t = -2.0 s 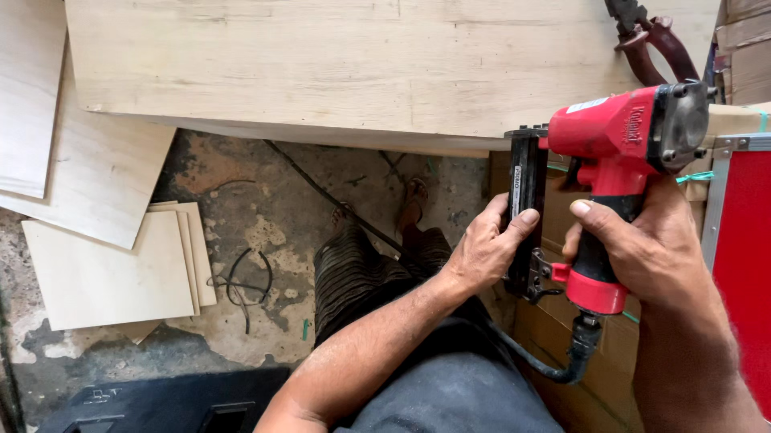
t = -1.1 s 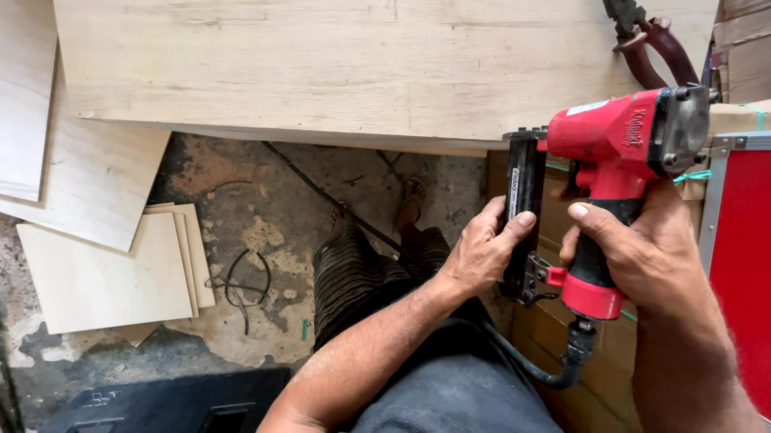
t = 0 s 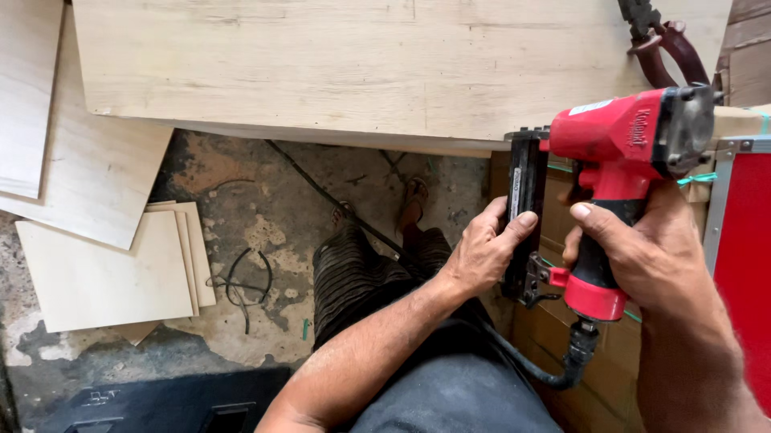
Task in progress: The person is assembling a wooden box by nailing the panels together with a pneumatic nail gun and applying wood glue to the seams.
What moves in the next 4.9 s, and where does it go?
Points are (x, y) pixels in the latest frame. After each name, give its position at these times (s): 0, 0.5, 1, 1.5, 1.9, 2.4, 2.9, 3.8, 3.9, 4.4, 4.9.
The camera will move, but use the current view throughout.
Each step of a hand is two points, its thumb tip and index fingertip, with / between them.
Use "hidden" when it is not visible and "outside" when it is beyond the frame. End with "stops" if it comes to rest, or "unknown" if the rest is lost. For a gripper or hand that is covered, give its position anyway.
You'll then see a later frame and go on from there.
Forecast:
red pneumatic nail gun with air hose: (610, 183) (586, 180) (577, 180) (565, 178) (561, 177) (546, 174) (544, 173) (532, 172) (531, 173) (516, 166) (517, 168)
left hand: (532, 215)/(530, 215) (509, 215)/(509, 206) (501, 215)/(503, 213) (491, 215)/(494, 208) (488, 214)/(492, 212) (474, 213)/(480, 203) (474, 213)/(479, 207) (462, 214)/(469, 205) (462, 214)/(469, 209) (447, 209)/(456, 198) (450, 212)/(459, 202)
right hand: (571, 204)/(577, 185) (546, 205)/(548, 177) (536, 205)/(541, 183) (523, 205)/(529, 185) (520, 204)/(528, 179) (506, 203)/(512, 169) (506, 203)/(512, 174) (493, 203)/(505, 166) (493, 203)/(502, 170) (475, 200)/(487, 162) (475, 198)/(484, 166)

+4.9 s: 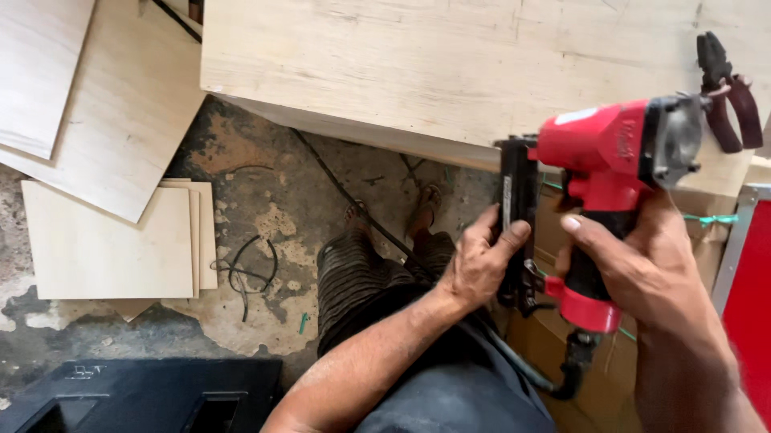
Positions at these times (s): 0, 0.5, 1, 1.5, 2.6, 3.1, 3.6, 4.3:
red pneumatic nail gun with air hose: (602, 192) (582, 183) (585, 188) (564, 177) (552, 173) (550, 170) (542, 170) (548, 176)
left hand: (525, 226)/(523, 217) (505, 219)/(504, 213) (509, 225)/(510, 216) (492, 216)/(494, 212) (481, 214)/(486, 211) (479, 212)/(486, 206) (472, 211)/(477, 211) (476, 216)/(478, 214)
right hand: (565, 216)/(573, 187) (545, 213)/(552, 168) (548, 216)/(551, 187) (528, 208)/(528, 160) (514, 207)/(512, 170) (512, 202)/(508, 168) (506, 204)/(507, 147) (508, 207)/(499, 175)

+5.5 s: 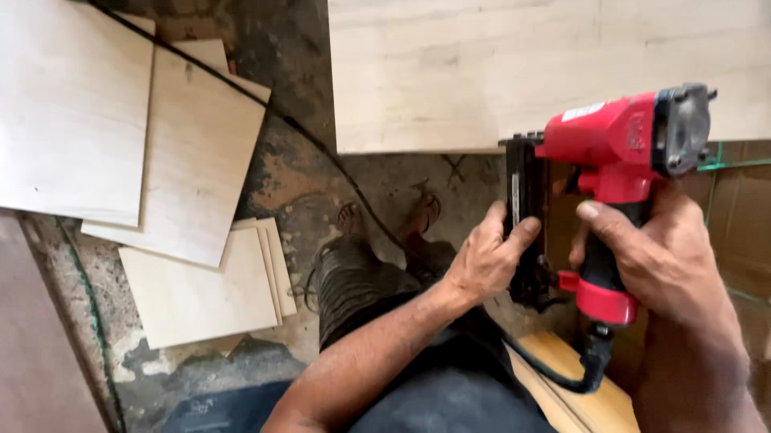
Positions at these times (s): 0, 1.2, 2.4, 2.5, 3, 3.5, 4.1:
red pneumatic nail gun with air hose: (608, 185) (583, 190) (573, 193) (570, 194) (550, 193) stops
left hand: (534, 222)/(523, 221) (513, 226)/(508, 224) (503, 227)/(500, 227) (499, 228)/(495, 227) (482, 228)/(477, 234) (477, 231)/(475, 231) (475, 229)/(476, 227)
right hand: (582, 204)/(580, 191) (551, 212)/(554, 193) (539, 214)/(541, 193) (538, 218)/(539, 193) (520, 218)/(520, 188) (521, 221)/(531, 188) (510, 214)/(514, 197)

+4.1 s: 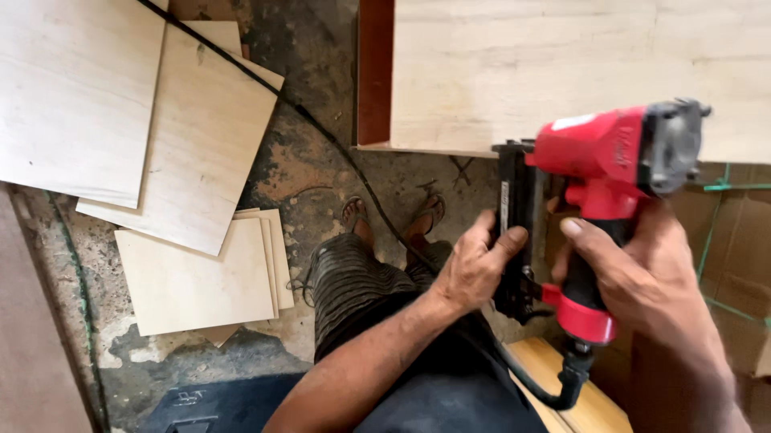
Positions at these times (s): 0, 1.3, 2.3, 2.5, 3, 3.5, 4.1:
red pneumatic nail gun with air hose: (598, 200) (565, 191) (569, 197) (555, 194) (554, 191) (535, 189) (534, 186)
left hand: (521, 231)/(514, 229) (492, 228)/(489, 224) (494, 231)/(496, 224) (484, 231)/(484, 229) (483, 228)/(485, 220) (469, 228)/(470, 225) (467, 225)/(468, 224)
right hand: (565, 219)/(568, 202) (538, 217)/(548, 175) (537, 223)/(536, 195) (529, 225)/(534, 186) (522, 218)/(529, 190) (502, 216)/(501, 180) (500, 215)/(503, 190)

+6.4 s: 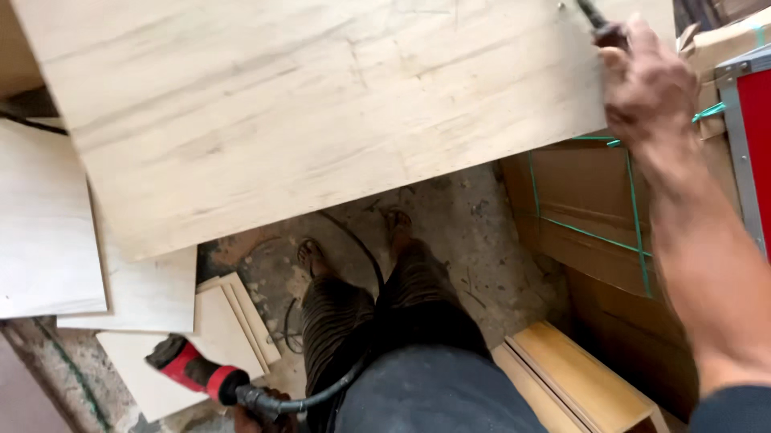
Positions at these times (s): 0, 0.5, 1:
pliers with dark red handles: (610, 35) (549, 193) (539, 183)
right hand: (610, 45)/(628, 34) (550, 220)/(541, 198) (546, 203)/(532, 189)

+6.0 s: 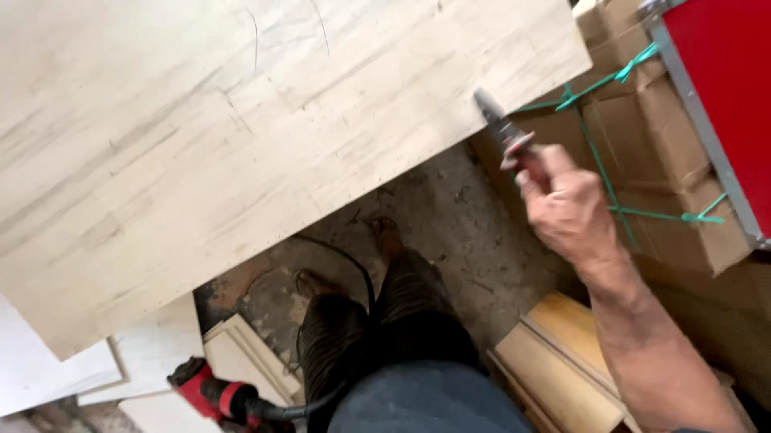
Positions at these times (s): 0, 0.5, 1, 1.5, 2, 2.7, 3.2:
red pneumatic nail gun with air hose: hidden hidden (223, 390) (227, 402) (225, 404) (231, 404) (234, 404)
pliers with dark red handles: (516, 144) (526, 122) (487, 131) (346, 230) (401, 191) (456, 182) (446, 175)
right hand: (514, 172)/(513, 149) (538, 152)/(561, 84) (510, 172)/(499, 103) (386, 251)/(352, 181) (432, 221)/(409, 175) (466, 213)/(466, 184) (466, 208)/(455, 182)

